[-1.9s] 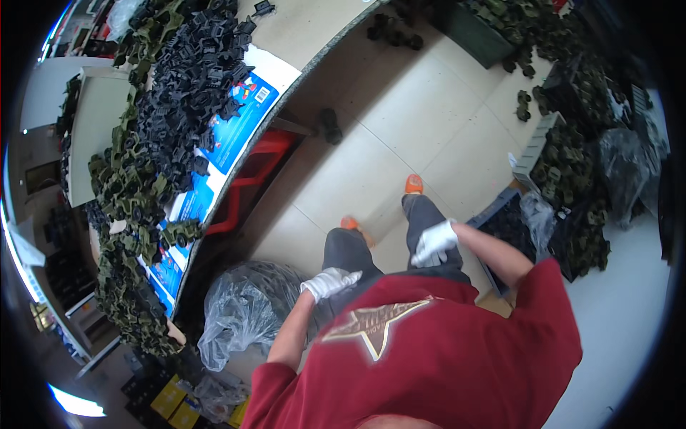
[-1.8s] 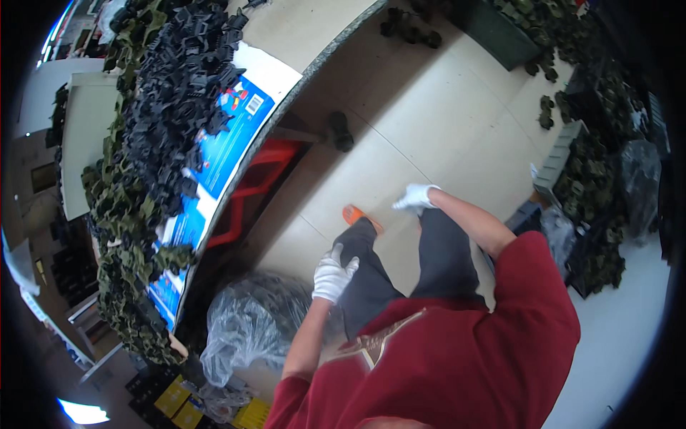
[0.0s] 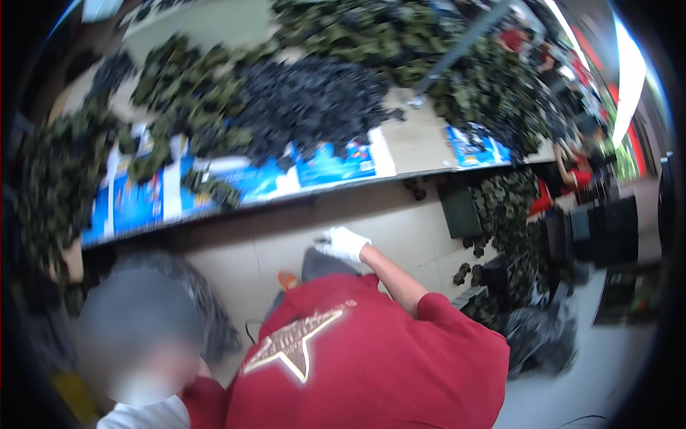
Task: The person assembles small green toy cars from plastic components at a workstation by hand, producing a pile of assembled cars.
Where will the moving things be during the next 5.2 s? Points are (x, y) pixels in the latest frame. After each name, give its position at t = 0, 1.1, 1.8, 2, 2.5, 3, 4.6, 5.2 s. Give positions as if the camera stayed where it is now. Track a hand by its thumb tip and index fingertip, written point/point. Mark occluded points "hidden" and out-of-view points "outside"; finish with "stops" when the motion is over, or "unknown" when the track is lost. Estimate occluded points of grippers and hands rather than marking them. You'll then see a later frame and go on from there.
green toy car: (211, 189) (211, 189) (176, 178) (175, 179) (167, 177) (170, 156) (175, 154) (182, 147)
green toy car: hidden (148, 108) (201, 84) (216, 115) stops
black plastic car part: hidden hidden hidden hidden (252, 171) (202, 143) (189, 134) hidden
right hand: (320, 246)/(318, 239) (187, 213)/(178, 197) (202, 102)/(227, 82) (239, 125)/(255, 116) (257, 168)/(257, 171) (200, 136)/(199, 131) (196, 138)/(193, 137) (191, 160)/(194, 134)

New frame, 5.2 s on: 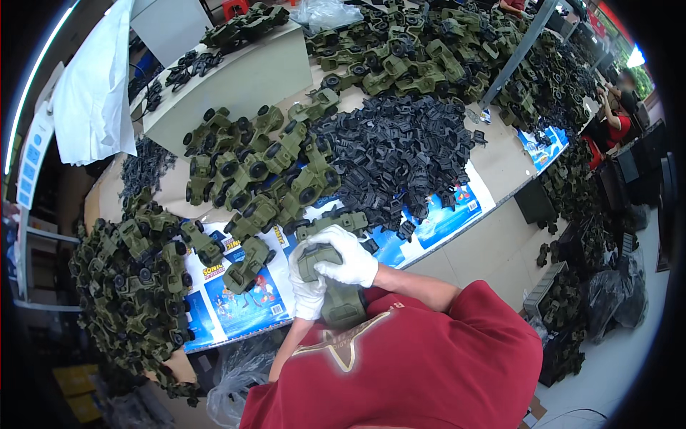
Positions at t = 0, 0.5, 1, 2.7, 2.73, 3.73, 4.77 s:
green toy car: (333, 283) (348, 133) hidden hidden hidden hidden hidden
green toy car: (254, 218) (254, 218) (252, 211) (313, 267) (314, 269) (328, 272) (324, 287)
black plastic car part: hidden (366, 250) (366, 250) (316, 209) (312, 215) (321, 221) (302, 245)
left hand: (326, 270)/(303, 243) (288, 230)/(270, 224) (267, 222)/(238, 203) (315, 258)/(318, 241) (317, 260)/(320, 243) (323, 262)/(326, 240) (316, 259)/(297, 239)
right hand: (319, 268)/(311, 240) (372, 126)/(353, 123) (358, 228)/(361, 218) (323, 209)/(315, 188) (327, 216)/(316, 196) (342, 218)/(324, 213) (314, 259)/(311, 232)

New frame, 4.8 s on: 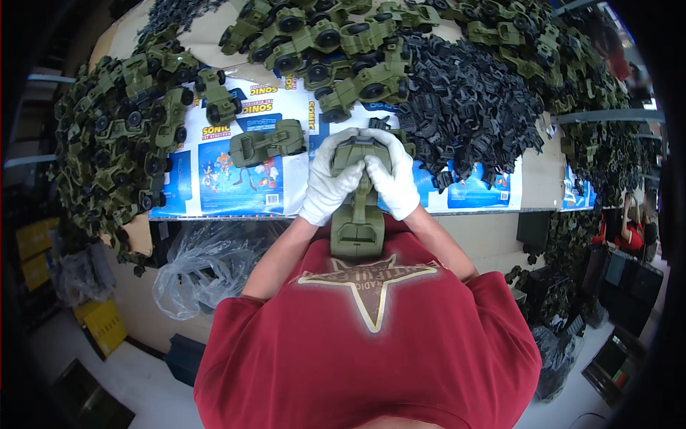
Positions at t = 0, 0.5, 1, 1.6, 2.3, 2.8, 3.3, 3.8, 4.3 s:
green toy car: (267, 143) (267, 143) (279, 154) (351, 175) (361, 180) (371, 186) (364, 189) hidden hidden
green toy car: (372, 152) (372, 152) (372, 152) (372, 152) (372, 152) (372, 152) (372, 152) (372, 152) (351, 146)
black plastic car part: hidden hidden (423, 146) (384, 125) (387, 124) (378, 128) (366, 136) hidden hidden
left hand: (364, 163)/(350, 130) (285, 152)/(260, 113) (288, 156)/(274, 135) (366, 180)/(368, 140) (378, 175)/(379, 142) (381, 167)/(368, 117) (367, 174)/(355, 127) (346, 109)/(336, 101) (350, 158)/(361, 141)
right hand: (362, 161)/(370, 130) (497, 53)/(469, 30) (417, 161)/(422, 138) (403, 149)/(405, 129) (409, 141)/(392, 119) (401, 126)/(379, 118) (363, 160)/(372, 130) (528, 73)/(501, 54) (407, 129)/(414, 116)

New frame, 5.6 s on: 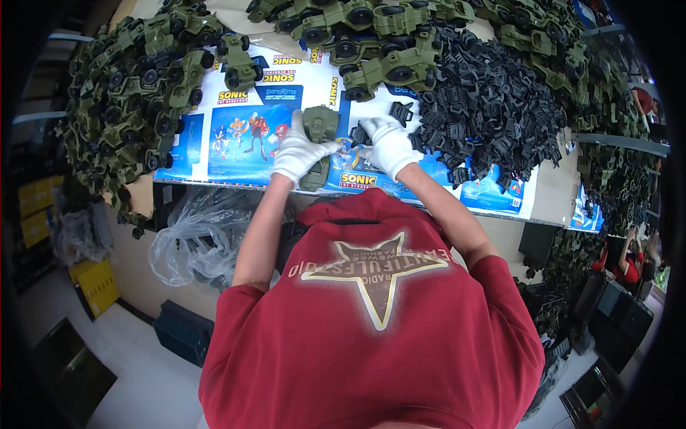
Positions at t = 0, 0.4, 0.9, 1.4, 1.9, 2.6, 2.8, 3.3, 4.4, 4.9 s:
green toy car: (386, 73) (386, 73) (386, 73) (386, 73) (386, 73) (395, 68) (365, 91) (316, 134) (353, 153) (358, 152)
green toy car: (317, 147) (340, 165) (348, 163) (368, 170) (364, 176) hidden hidden hidden hidden hidden
black plastic car part: (361, 135) (372, 114) (373, 112) (375, 110) (367, 120) hidden hidden hidden hidden hidden
black plastic car part: (401, 112) (401, 112) (401, 112) (401, 112) (401, 112) (401, 112) (395, 111) (376, 126) (387, 110) (389, 105)
left hand: (332, 141)/(298, 115) (354, 162)/(344, 123) (364, 158)/(353, 123) (381, 154)/(345, 96) (375, 151)/(362, 111) (381, 86)/(373, 57) (365, 109)/(358, 92) (290, 141)/(289, 118) (370, 154)/(359, 129) (376, 148)/(363, 130)
right hand: (363, 146)/(368, 123) (383, 122)/(370, 107) (391, 123)/(374, 108) (388, 116)/(375, 104) (363, 141)/(371, 109) (467, 79)/(467, 67) (393, 120)/(398, 102) (375, 136)/(378, 116) (403, 121)/(385, 108) (403, 109)/(388, 104)

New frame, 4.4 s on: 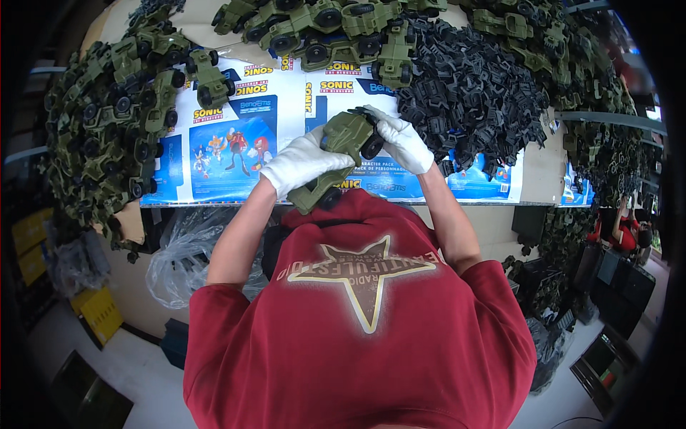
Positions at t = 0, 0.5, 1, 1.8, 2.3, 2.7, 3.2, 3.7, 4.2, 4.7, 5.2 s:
green toy car: (334, 159) (340, 158) (336, 172) (477, 33) hidden hidden hidden hidden hidden hidden hidden
green toy car: (339, 51) (339, 51) (339, 51) (339, 51) (342, 43) (311, 127) (313, 131) (316, 121) (291, 163) (290, 162) (306, 170)
black plastic car part: (364, 114) (366, 109) (335, 116) hidden hidden hidden hidden hidden hidden hidden hidden
black plastic car part: hidden hidden hidden hidden hidden hidden (410, 93) (365, 124) (352, 133) (352, 127) (333, 113)
left hand: (351, 160)/(338, 134) (357, 153)/(342, 135) (335, 132)/(333, 105) (358, 62)/(331, 40) (363, 52)/(374, 32) (321, 175)/(327, 149) (302, 124)/(325, 111) (327, 118)/(305, 98) (302, 157)/(295, 133) (296, 158)/(289, 120) (312, 164)/(316, 126)
right hand: (382, 123)/(362, 109) (381, 111)/(366, 105) (349, 132)/(344, 108) (504, 72)/(468, 49) (393, 93)/(406, 82) (418, 86)/(419, 82) (405, 94)/(419, 87) (375, 119)/(371, 121) (343, 132)/(362, 118) (355, 137)/(345, 119) (350, 117)/(332, 107)

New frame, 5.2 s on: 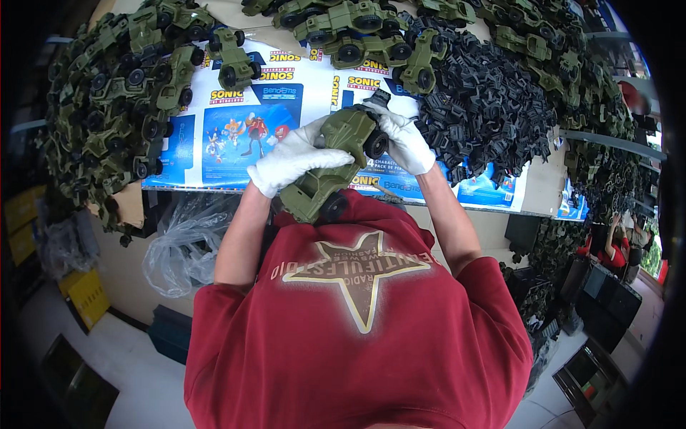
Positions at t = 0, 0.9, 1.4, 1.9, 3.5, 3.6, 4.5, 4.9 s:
green toy car: (329, 164) (344, 178) (342, 168) hidden hidden hidden hidden hidden
green toy car: (421, 61) (421, 61) (421, 61) (421, 61) (288, 150) (284, 149) (284, 159) (294, 155)
black plastic car part: (378, 99) (378, 99) (378, 99) (378, 99) (351, 122) (350, 122) (385, 133) (379, 110)
left hand: (348, 159)/(349, 121) (355, 135)/(349, 109) (340, 108)/(338, 98) (347, 100)/(343, 104) (304, 142)/(298, 129) (303, 140)/(297, 127) (302, 144)/(292, 122) (314, 142)/(306, 119)
right hand: (385, 117)/(364, 104) (354, 141)/(361, 111) (358, 131)/(365, 111) (449, 46)/(456, 36) (352, 148)/(352, 129) (352, 145)/(357, 123) (396, 123)/(391, 113) (373, 127)/(392, 108)

